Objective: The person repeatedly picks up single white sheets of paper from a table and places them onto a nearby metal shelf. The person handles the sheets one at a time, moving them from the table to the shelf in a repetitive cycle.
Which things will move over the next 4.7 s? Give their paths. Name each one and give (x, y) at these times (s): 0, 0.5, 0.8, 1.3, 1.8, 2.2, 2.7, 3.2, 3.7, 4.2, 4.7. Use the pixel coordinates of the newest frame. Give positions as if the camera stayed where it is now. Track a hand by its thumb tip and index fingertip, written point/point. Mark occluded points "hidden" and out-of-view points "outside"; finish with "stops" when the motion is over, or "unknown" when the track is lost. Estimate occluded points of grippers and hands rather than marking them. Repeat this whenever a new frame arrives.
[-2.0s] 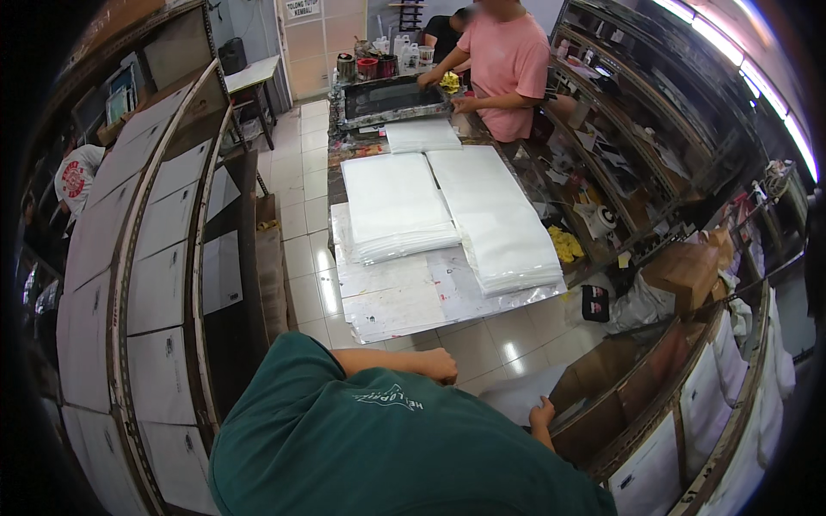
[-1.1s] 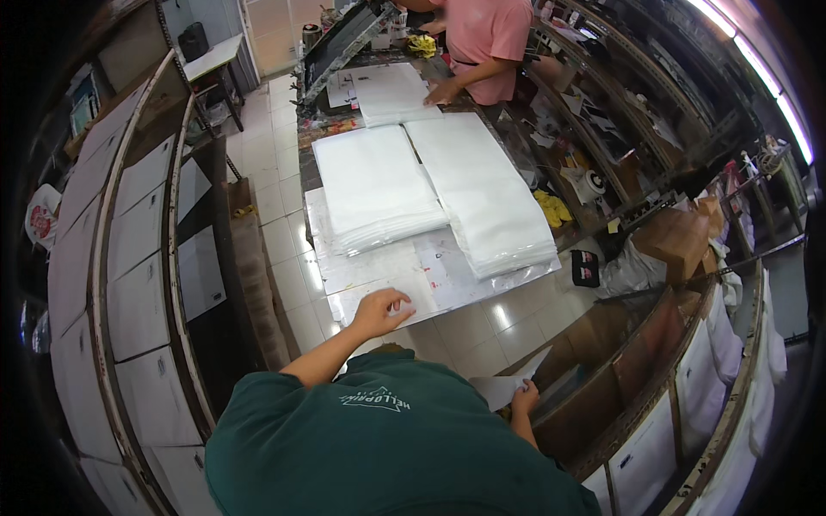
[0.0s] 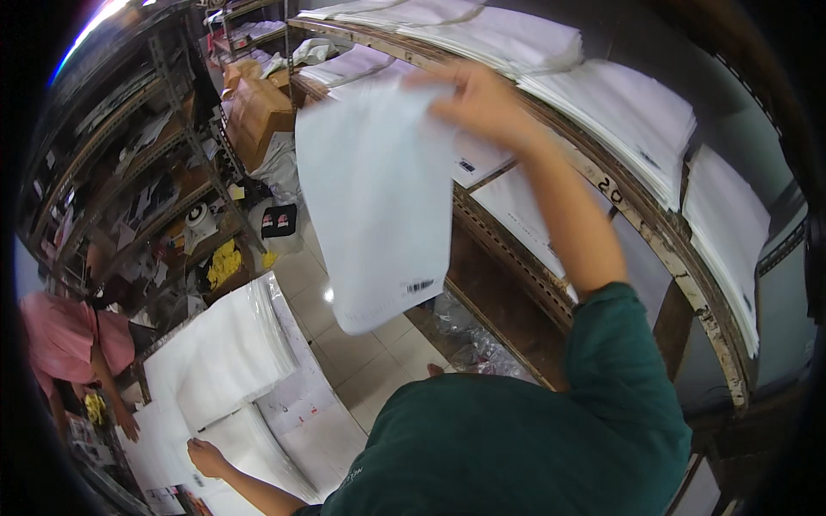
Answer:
white printed paper sheet: (377, 200) (597, 95) (606, 120) (611, 118) (620, 76) stops
white printed paper sheet: (165, 436) (193, 390) (192, 369) (210, 335) (256, 290) (295, 210) (342, 240) (332, 216) (286, 158) (454, 16) (487, 40)
white printed paper sheet: hidden hidden hidden hidden hidden (125, 431) (125, 431) (125, 431) (209, 461) (208, 423) (181, 390)
left hand: (193, 440)/(192, 441) (184, 406)/(179, 409) (180, 387)/(172, 389) (187, 347)/(180, 343) (225, 268)/(224, 261) (302, 251)/(299, 245) (323, 338)/(305, 338) (262, 443)/(251, 448) (248, 473)/(243, 473) (204, 463)/(200, 464) (173, 426)/(165, 425)
right hand: (441, 110)/(413, 85) (692, 79)/(681, 61) (685, 104)/(677, 89) (623, 107)/(612, 95) (559, 54)/(549, 34) (303, 241)/(303, 228) (367, 196)/(361, 191) (327, 192)/(314, 189) (298, 104)/(281, 109) outside (567, 21)/(556, 16)

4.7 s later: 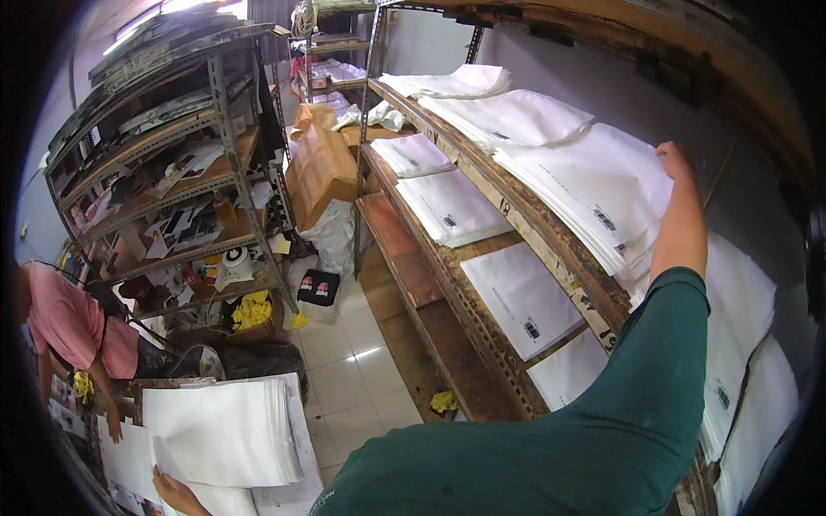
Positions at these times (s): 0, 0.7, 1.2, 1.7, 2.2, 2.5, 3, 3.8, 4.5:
white printed paper sheet: (591, 183) (580, 169) stops
white printed paper sheet: (181, 475) (198, 422) (276, 375) (283, 372) (311, 332) (315, 320) (288, 219) (516, 123) (478, 114)
white printed paper sheet: hidden hidden hidden (120, 467) (120, 467) (120, 467) (160, 472) (160, 403) (180, 348)
left hand: (162, 476)/(153, 469) (168, 391)/(159, 370) (216, 317)/(188, 310) (218, 314)/(191, 316) (209, 431)/(200, 433) (173, 469)/(183, 465) (190, 502)/(184, 495) (148, 414)/(150, 416) (157, 330)/(145, 312)
right hand: (671, 160)/(660, 152) (600, 88)/(586, 72) (317, 401)/(286, 383) (310, 330)/(287, 328) (351, 259)/(322, 234) (356, 252)/(327, 226) (331, 175)/(311, 132) (602, 115)/(608, 105) (563, 77)/(579, 75)

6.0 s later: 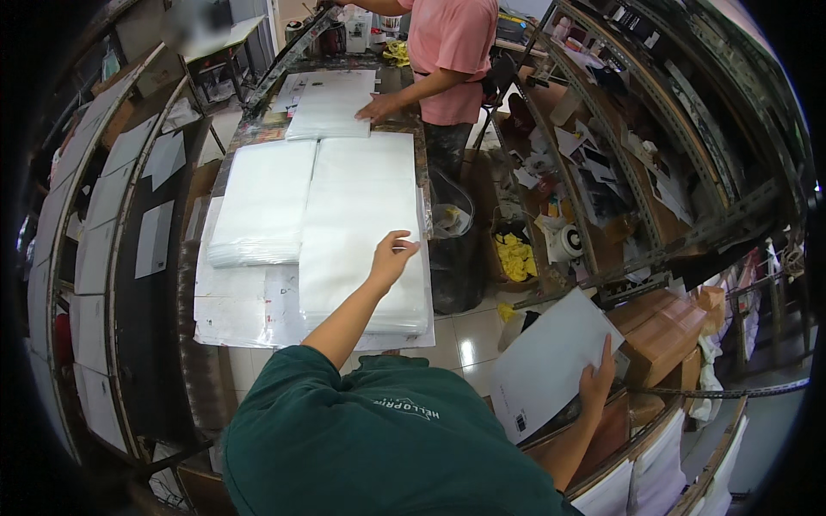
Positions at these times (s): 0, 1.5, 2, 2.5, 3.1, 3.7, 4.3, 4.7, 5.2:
white printed paper sheet: (552, 364) (604, 342) (732, 379) (713, 495) (695, 513) (730, 485) stops
white printed paper sheet: (336, 97) (323, 132) (376, 132) (454, 180) (531, 199) (661, 298) (592, 304) (564, 343) (571, 355)
left hand: (419, 245)/(409, 235) (307, 163)/(311, 171) (346, 155)/(332, 155) (410, 160)/(401, 160) (501, 159)/(493, 138) (622, 280)/(627, 274) (563, 288)/(588, 266) (459, 347)/(462, 325) (478, 341)/(488, 321)
right hand: (593, 370)/(611, 335) (630, 370)/(660, 339) unknown

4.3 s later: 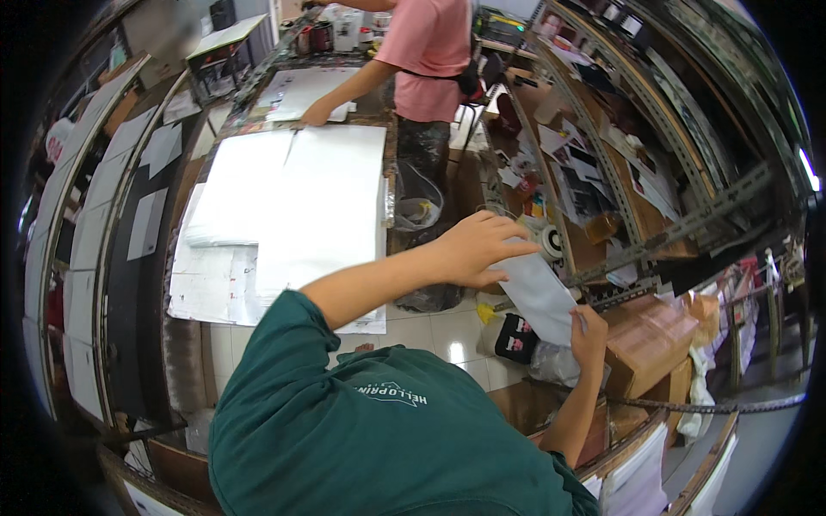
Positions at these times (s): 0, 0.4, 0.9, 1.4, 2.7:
white printed paper sheet: (536, 290) (527, 343) (521, 356) (620, 403) (625, 469)
left hand: (506, 274)/(535, 249) (404, 335)/(411, 313) (422, 330)/(436, 310) (460, 344)/(473, 329) (493, 369)/(506, 355)
right hand: (576, 319)/(576, 313) (560, 372)/(559, 358) (541, 378)/(543, 365) (649, 469)/(666, 456) (635, 470)/(642, 471)

